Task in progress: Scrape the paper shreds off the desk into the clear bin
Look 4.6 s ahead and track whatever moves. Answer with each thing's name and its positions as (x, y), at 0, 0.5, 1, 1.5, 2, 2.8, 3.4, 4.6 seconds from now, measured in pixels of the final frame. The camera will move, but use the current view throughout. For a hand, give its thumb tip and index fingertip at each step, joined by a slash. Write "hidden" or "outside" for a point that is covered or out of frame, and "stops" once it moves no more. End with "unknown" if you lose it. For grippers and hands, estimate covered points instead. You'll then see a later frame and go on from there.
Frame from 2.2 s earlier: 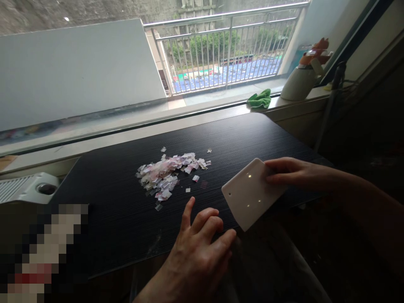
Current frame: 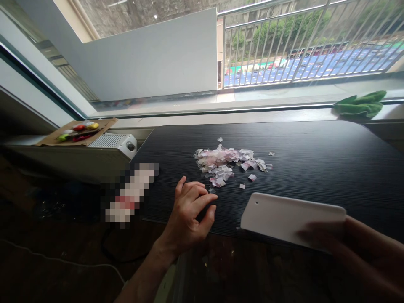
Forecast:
white plastic scraper: (292, 220) (289, 204) (287, 187) (280, 175) (280, 177) (289, 181) (304, 186) hidden
left hand: (211, 205)/(217, 200) (213, 209)/(219, 205) (212, 206)/(217, 203) (210, 204)/(216, 201) (209, 204)/(216, 200) (235, 204)/(243, 195) (241, 218)/(256, 209) (254, 227)/(267, 214)

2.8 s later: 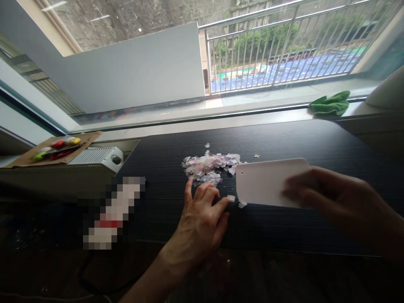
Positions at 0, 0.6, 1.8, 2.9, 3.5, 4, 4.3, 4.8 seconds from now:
white plastic scraper: (273, 183) (286, 187) hidden (266, 198) (334, 213) (345, 223) (348, 234) (351, 236)
left hand: (224, 212)/(232, 201) (231, 226)/(245, 215) (244, 234)/(255, 219) (200, 233)/(211, 220) (204, 233)/(214, 218) (270, 259)/(285, 253) (267, 257)/(295, 254) (277, 262)/(289, 255)
right hand: (289, 185)/(286, 185) (309, 192)/(302, 193) unknown

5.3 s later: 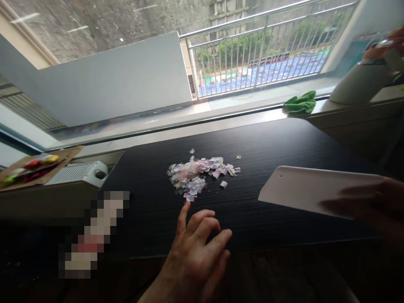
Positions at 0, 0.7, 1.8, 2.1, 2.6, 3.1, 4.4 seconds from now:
white plastic scraper: (317, 192) (247, 178) (294, 210) (285, 190) (215, 185) (218, 183) (225, 184)
left hand: (221, 246)/(234, 234) (183, 232)/(193, 220) (190, 239)/(200, 225) (184, 237)/(193, 223) (167, 234)/(176, 221) (169, 234)/(177, 221) (163, 227)/(168, 215)
right hand: (327, 200)/(337, 198) (262, 183)/(264, 179) (310, 206)/(306, 202) (308, 192)/(307, 189) (224, 191)/(229, 189) (228, 188)/(228, 185) (236, 191)/(235, 187)

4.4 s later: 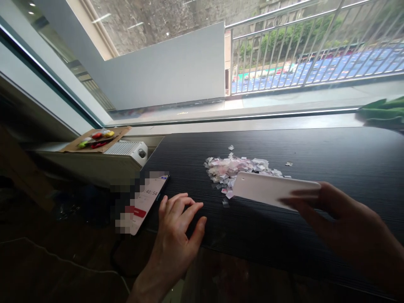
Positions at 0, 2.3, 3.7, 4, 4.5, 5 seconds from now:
white plastic scraper: (274, 190) (263, 234) (294, 206) (275, 205) (269, 214) (306, 190)
left hand: (199, 216)/(203, 206) (202, 246)/(206, 225) (209, 217)/(215, 207) (210, 216)/(215, 207) (211, 213)/(214, 207) (243, 217)/(246, 216)
right hand: (291, 202)/(288, 196) (283, 232)/(287, 239) (313, 217)/(307, 208) (293, 218)/(287, 209) (304, 226)/(296, 220) (343, 200)/(328, 177)

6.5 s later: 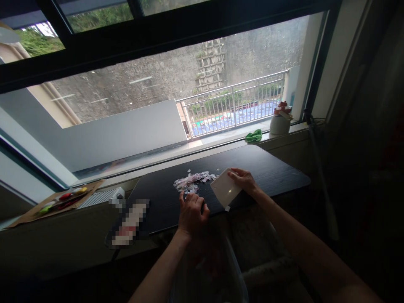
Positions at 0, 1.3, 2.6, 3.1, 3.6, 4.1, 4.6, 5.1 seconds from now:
white plastic scraper: (227, 187) (212, 179) (206, 191) (206, 195) (206, 196) (205, 195) (208, 185) (205, 190)
left hand: (204, 205)/(205, 206) (183, 205)/(184, 205) stops
right hand: (228, 173)/(226, 170) (218, 174)/(219, 172) (210, 187)/(212, 183) (210, 189)/(211, 185) (209, 190)/(210, 186) (210, 189)/(210, 185) (213, 181)/(215, 177) (211, 186)/(211, 181)

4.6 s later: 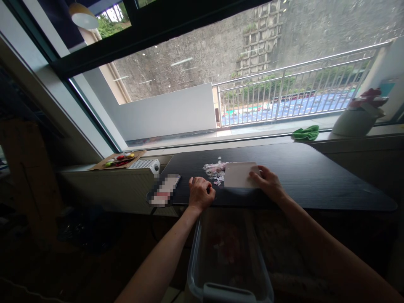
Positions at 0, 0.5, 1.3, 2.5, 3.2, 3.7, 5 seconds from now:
white plastic scraper: (241, 175) (236, 180) (234, 181) (224, 182) (229, 186) (232, 177) (234, 174)
left hand: (210, 188)/(212, 190) (210, 188)/(212, 190) (209, 187)/(211, 188) (200, 190)/(203, 189) (200, 190)/(203, 190) (201, 190)/(203, 190) (208, 189)/(210, 190)
right hand: (248, 172)/(249, 169) (245, 177)/(244, 172) (243, 181)/(242, 177) (232, 180)/(232, 177) (236, 184)/(237, 181) (240, 178)/(242, 175) (243, 174)/(244, 172)

